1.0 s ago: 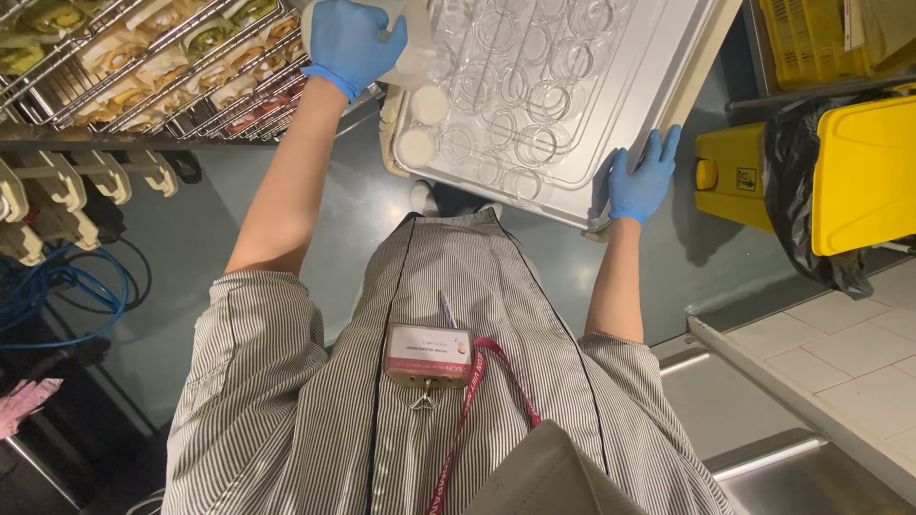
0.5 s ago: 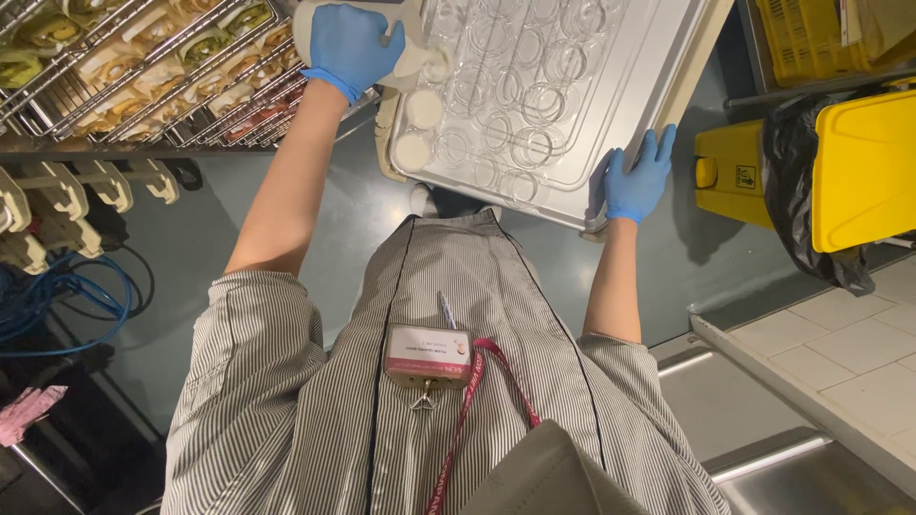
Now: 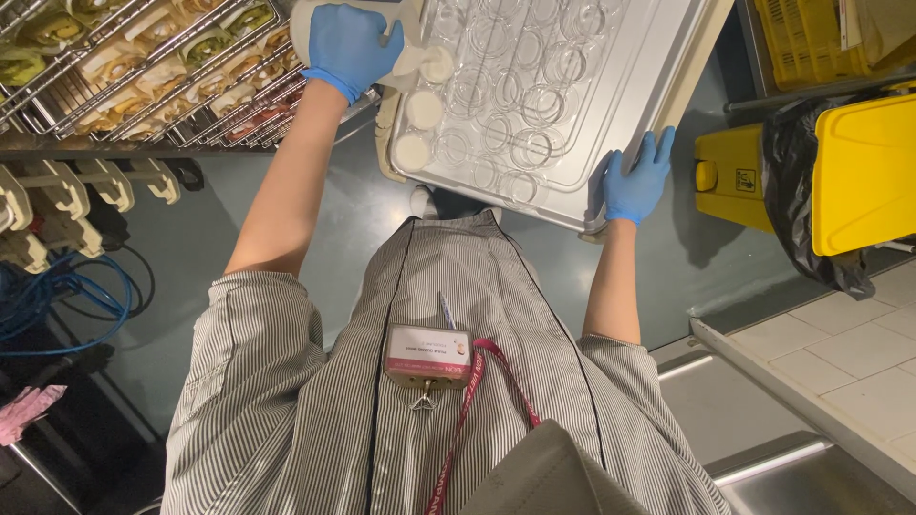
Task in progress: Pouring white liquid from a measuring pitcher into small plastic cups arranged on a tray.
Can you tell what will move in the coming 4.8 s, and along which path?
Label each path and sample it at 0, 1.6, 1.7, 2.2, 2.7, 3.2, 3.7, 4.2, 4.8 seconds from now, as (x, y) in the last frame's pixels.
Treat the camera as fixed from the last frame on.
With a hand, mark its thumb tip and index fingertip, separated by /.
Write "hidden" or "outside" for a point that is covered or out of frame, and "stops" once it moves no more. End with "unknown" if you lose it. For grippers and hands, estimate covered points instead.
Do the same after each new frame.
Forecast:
translucent measuring pitcher: (368, 39) (402, 16) (404, 12) outside outside outside stops
left hand: (395, 25)/(376, 45) outside/(375, 11) outside outside outside outside outside outside outside
right hand: (616, 153)/(647, 132) (617, 155)/(649, 133) (618, 155)/(649, 133) (625, 169)/(662, 142) (639, 168)/(668, 154) stops

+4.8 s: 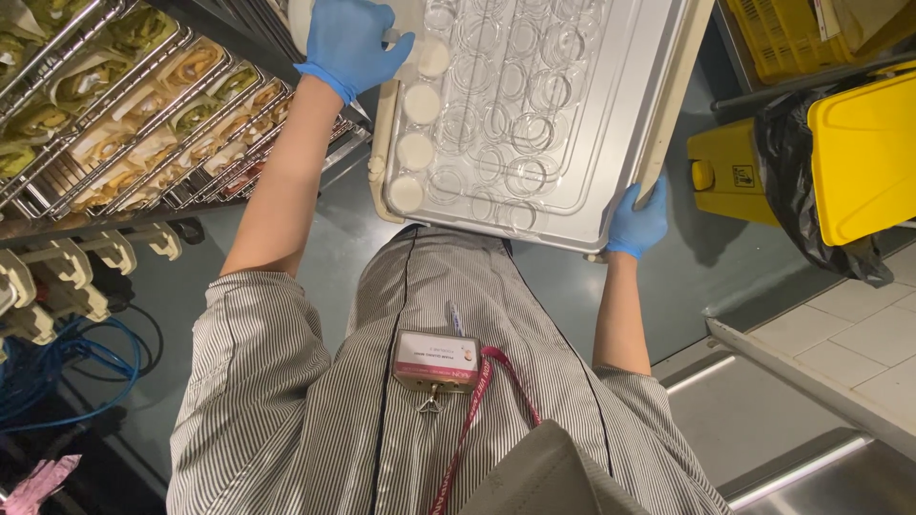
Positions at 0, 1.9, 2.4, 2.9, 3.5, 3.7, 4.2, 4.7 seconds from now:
translucent measuring pitcher: (349, 29) hidden hidden outside outside outside (406, 3) hidden

